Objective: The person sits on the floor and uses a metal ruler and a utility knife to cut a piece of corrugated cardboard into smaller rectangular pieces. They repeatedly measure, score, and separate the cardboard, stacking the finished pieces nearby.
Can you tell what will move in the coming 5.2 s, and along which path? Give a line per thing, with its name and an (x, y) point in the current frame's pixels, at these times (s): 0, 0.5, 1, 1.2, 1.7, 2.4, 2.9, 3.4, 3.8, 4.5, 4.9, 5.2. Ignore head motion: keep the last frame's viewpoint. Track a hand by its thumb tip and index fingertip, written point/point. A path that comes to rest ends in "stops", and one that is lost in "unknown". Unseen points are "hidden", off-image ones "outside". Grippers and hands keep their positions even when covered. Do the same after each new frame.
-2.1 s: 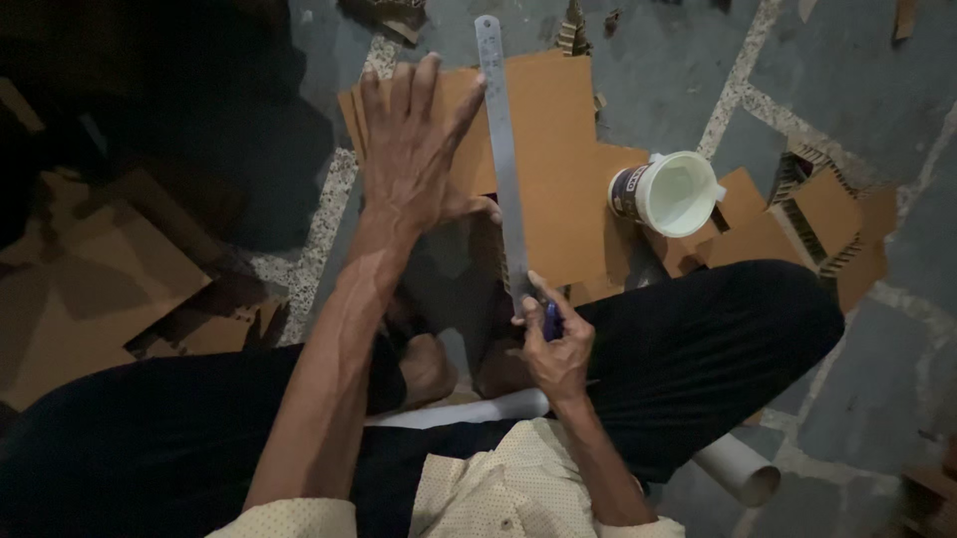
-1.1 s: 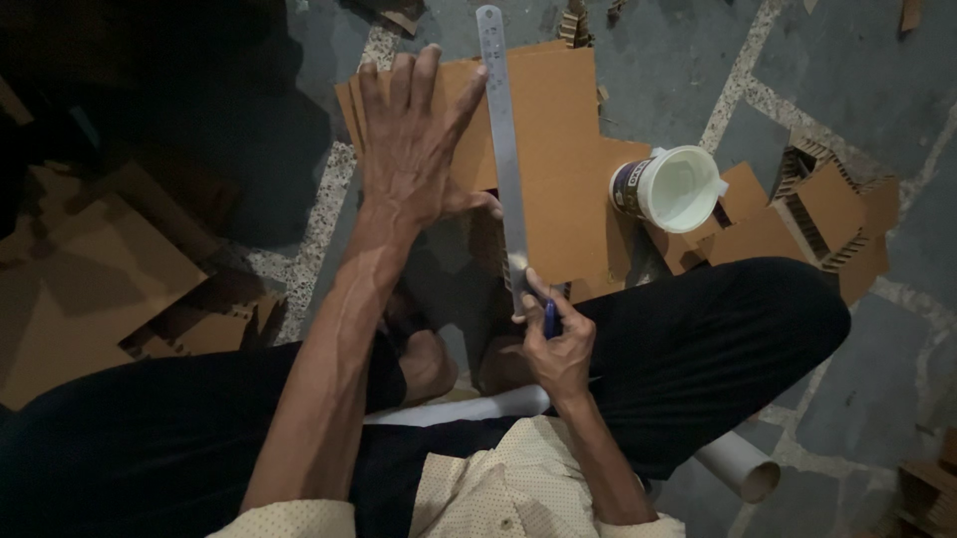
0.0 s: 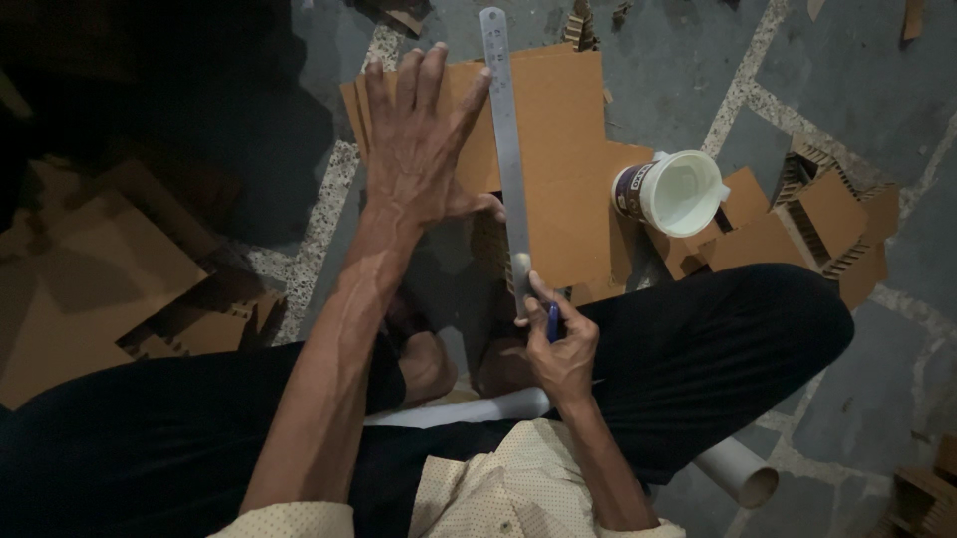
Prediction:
steel ruler: (510, 161) (510, 162) (510, 166) (512, 165) (516, 156) (510, 158) (511, 153) (507, 158) (513, 151) (579, 154) (575, 121) (575, 121)
blue utility knife: (553, 320) (551, 319) (549, 317) (547, 316) (565, 312) (532, 129) (525, 94) (532, 159) (563, 354) (614, 301) (645, 290) (556, 159)
scored honeycomb cardboard piece: (535, 148) (535, 148) (533, 147) (533, 145) (536, 142) (514, 142) (513, 140) (526, 126) (533, 133) (522, 136) (524, 144) (510, 144)
left hand: (497, 228)/(486, 75) (508, 221)/(484, 72) (508, 207)/(474, 54) (504, 220)/(495, 75) (480, 213)/(485, 80) (488, 183)/(489, 68) (482, 189)/(491, 71) (479, 186)/(489, 67) (469, 143)/(493, 58) (473, 204)/(481, 54) (461, 197)/(478, 63) (460, 198)/(477, 67)
right hand: (526, 304)/(530, 278) (526, 301)/(529, 272) (523, 298)/(530, 270) (525, 299)/(530, 269) (539, 320)/(568, 278) (529, 130)/(536, 88) (520, 94)/(521, 64) (533, 164)/(530, 134) (562, 359)/(560, 328) (580, 284)/(599, 290) (617, 280)/(645, 251) (556, 169)/(565, 129)

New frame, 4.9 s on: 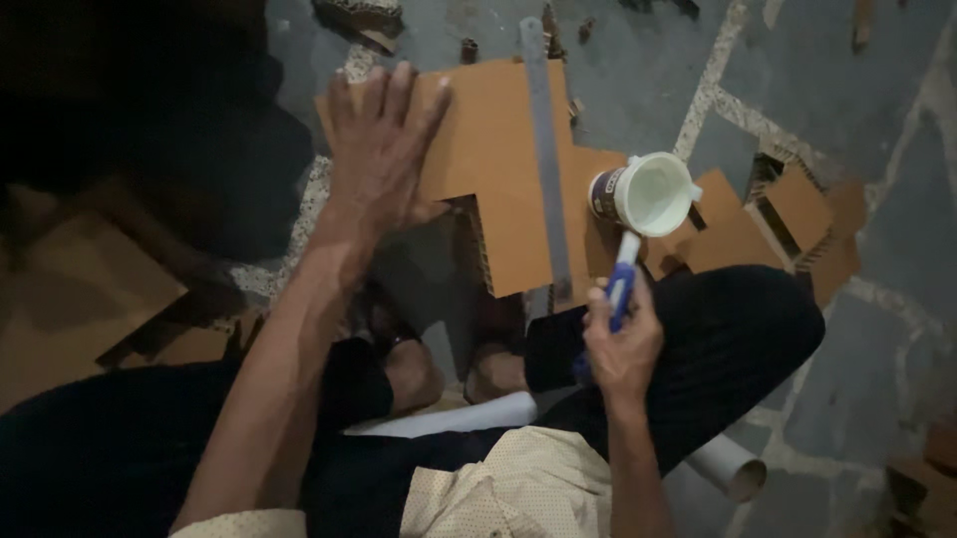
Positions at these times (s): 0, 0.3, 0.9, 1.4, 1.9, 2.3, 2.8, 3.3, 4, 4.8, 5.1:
blue utility knife: (618, 294) (521, 171) (499, 122) (492, 112) (494, 114) (496, 102) (511, 209) (528, 320) (535, 379) (471, 131) (471, 111)
scored honeycomb cardboard piece: (490, 157) (476, 158) (470, 159) (465, 161) (464, 161) (467, 163) (464, 160) (472, 162) (473, 162) (450, 160) (451, 163)
left hand: (432, 211)/(439, 81) (432, 212)/(438, 85) (425, 218)/(440, 86) (441, 214)/(437, 84) (436, 223)/(437, 88) (441, 218)/(440, 90) (432, 223)/(436, 85) (432, 211)/(433, 90) (431, 204)/(422, 83) (428, 214)/(413, 77) (413, 207)/(413, 71)
right hand: (590, 286)/(615, 256) (521, 181)/(528, 141) (500, 125)/(496, 98) (494, 116)/(495, 79) (495, 114)/(496, 84) (501, 101)/(497, 81) (520, 222)/(514, 189) (530, 333)/(531, 298) (544, 392)/(541, 352) (474, 142)/(472, 99) (468, 117)/(467, 97)

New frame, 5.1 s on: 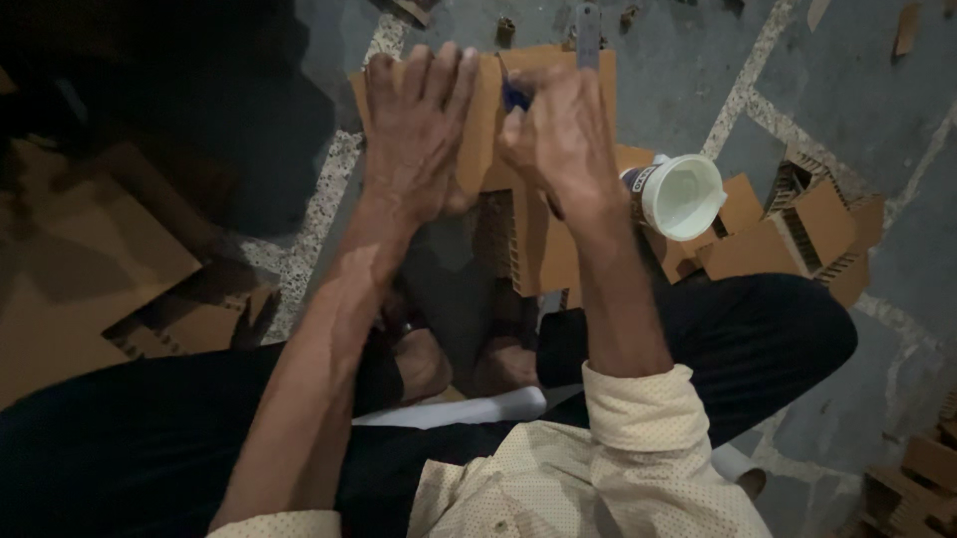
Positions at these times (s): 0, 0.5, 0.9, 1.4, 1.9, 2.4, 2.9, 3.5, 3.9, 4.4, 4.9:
steel ruler: (588, 52) (588, 52) (586, 157) (613, 159) (638, 110) (638, 110) (638, 110) (638, 110) (613, 136) (593, 140) (592, 134)
blue utility knife: (517, 96) (527, 238) (611, 294) (611, 308) (624, 264) (560, 127) (549, 107) (555, 239) (612, 238) (583, 247) (580, 247)
scored honeycomb cardboard piece: (490, 148) (503, 148) (510, 142) (513, 149) (505, 160) (491, 155) (485, 160) (489, 167) (500, 157) (525, 171) (525, 168)
left hand: (445, 190)/(463, 49) (466, 188)/(459, 50) (490, 216)/(459, 59) (541, 314)/(461, 190) (479, 276)/(514, 201) (517, 319)/(510, 199) (514, 315)/(509, 204) (511, 313)/(513, 199) (543, 240)/(522, 149) (541, 216)/(535, 99) (542, 219)/(535, 96)
right hand: (515, 101)/(514, 81) (529, 255)/(533, 224) (588, 289)/(610, 282) (581, 291)/(589, 279) (603, 279)/(632, 237) (559, 132)/(566, 95) (548, 106)/(548, 87) (557, 244)/(558, 216) (578, 228)/(608, 213) (555, 240)/(566, 231) (555, 240)/(564, 227)

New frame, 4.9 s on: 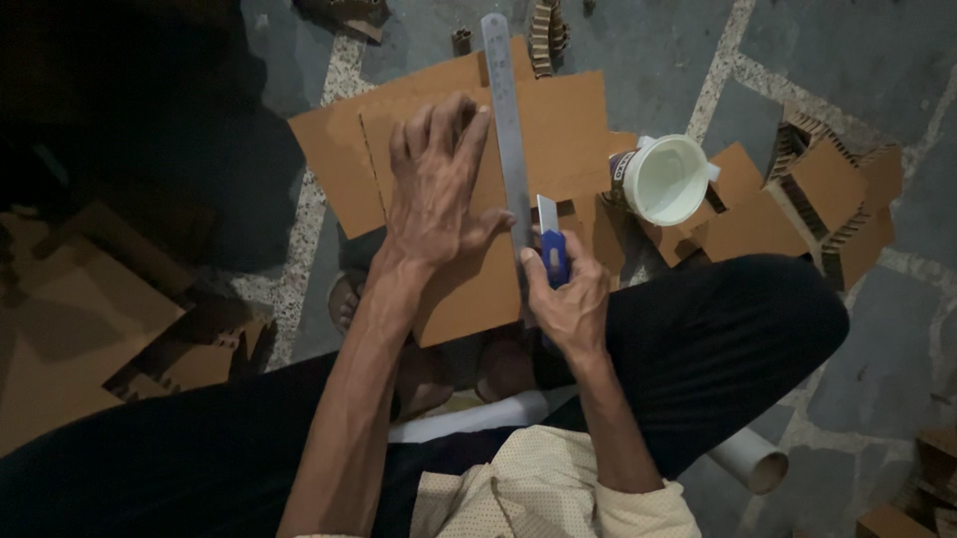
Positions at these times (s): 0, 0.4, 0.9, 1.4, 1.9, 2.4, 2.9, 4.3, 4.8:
left hand: (510, 234)/(481, 112) (508, 233)/(479, 110) (507, 232)/(504, 132) (507, 232)/(504, 132) (504, 230)/(502, 130) (503, 230)/(501, 129) (506, 230)/(505, 128) (504, 221)/(497, 128) (508, 221)/(507, 126)

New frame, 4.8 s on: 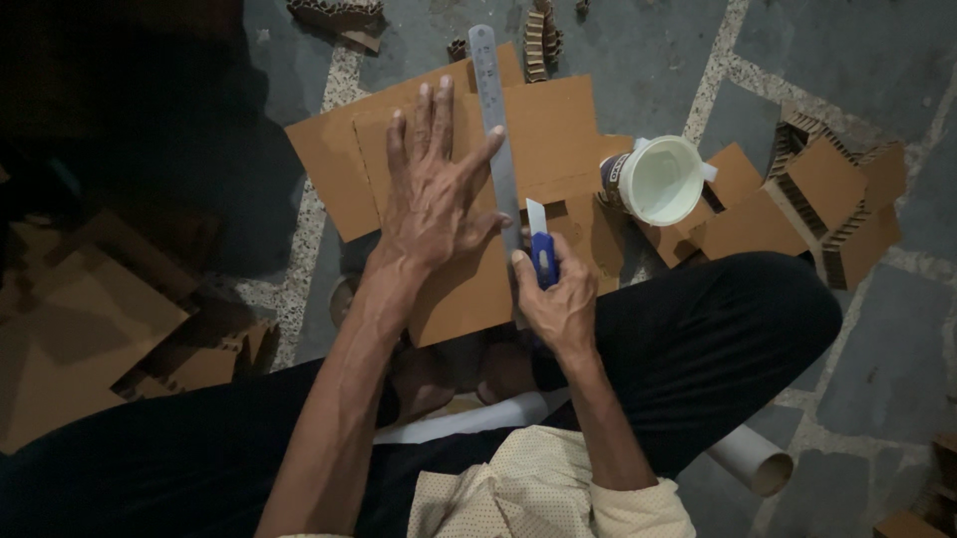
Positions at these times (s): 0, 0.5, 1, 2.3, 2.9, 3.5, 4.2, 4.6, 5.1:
steel ruler: (501, 170) (502, 169) (500, 169) (499, 173) (496, 174) (537, 161) (530, 110) stops
blue utility knife: (544, 259) (542, 256) (540, 257) (530, 161) (522, 171) (582, 253) (510, 157) (507, 132) (519, 233)
scored honeycomb cardboard piece: (481, 196) (482, 194) (480, 195) (476, 198) (477, 199) (453, 167) (441, 180) stops
left hand: (504, 227)/(501, 134) (503, 227)/(505, 132) (509, 229)/(507, 130) (494, 222)/(486, 116) (495, 219)/(488, 115) (494, 304)/(471, 182) (494, 347)/(476, 204) (508, 347)/(478, 201) (499, 337)/(477, 203)
right hand: (517, 255)/(529, 240) (517, 254)/(528, 237) (516, 256)/(527, 241) (529, 173)/(537, 131) (522, 176)/(519, 145) (552, 236)/(582, 202) (517, 148)/(524, 110) (519, 126)/(521, 106) (533, 229)/(530, 194)

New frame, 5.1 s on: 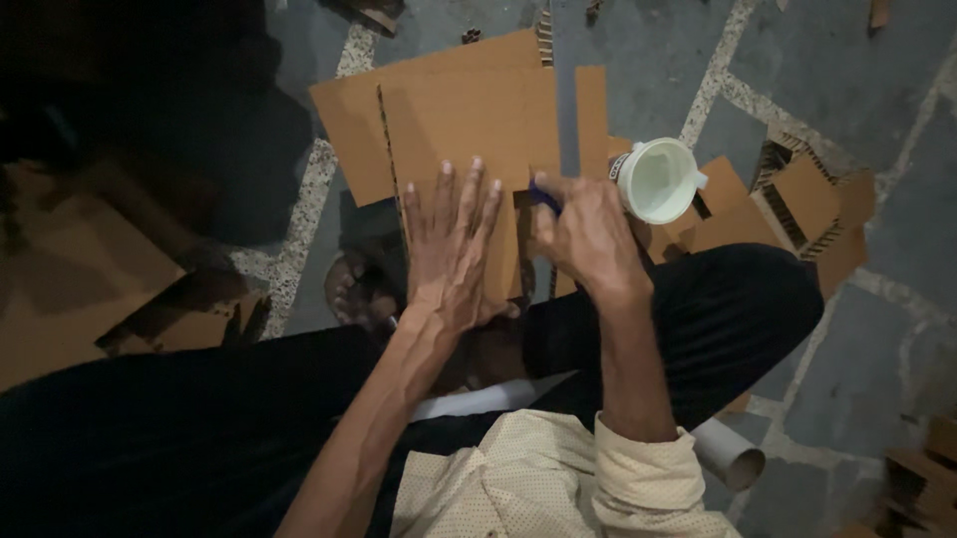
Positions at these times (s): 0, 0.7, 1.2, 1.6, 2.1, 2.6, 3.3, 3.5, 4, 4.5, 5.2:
steel ruler: (567, 127) (563, 133) (595, 86) (480, 97) stops
blue utility knife: (546, 197) (577, 275) (594, 221) (559, 214) (578, 218) stops
scored honeycomb cardboard piece: (462, 155) (467, 151) (492, 185) (390, 241) (448, 293) (465, 327) (526, 340) (509, 357) (529, 403) (523, 381) (531, 367)
small cardboard strip: hidden hidden hidden hidden hidden hidden (525, 344) (525, 329) (524, 367) (697, 272) hidden
left hand: (503, 319)/(493, 185) (522, 264)/(486, 142) (529, 179)/(466, 88) (369, 215)/(322, 201) (428, 316)/(406, 289) (477, 367)/(322, 296) (508, 423)/(499, 388) (509, 417)/(493, 396) (507, 463)/(513, 416) (477, 463)/(480, 422) (506, 495)/(528, 394)
right hand: (546, 211)/(544, 179) (561, 271)/(580, 233) (570, 223)/(591, 197) (549, 230)/(558, 186) (508, 258)/(542, 198) (516, 318)/(519, 252) (535, 347)/(522, 321) (527, 326)/(521, 298) (560, 374)/(545, 329) (687, 303)/(676, 248) (589, 310)/(586, 308)

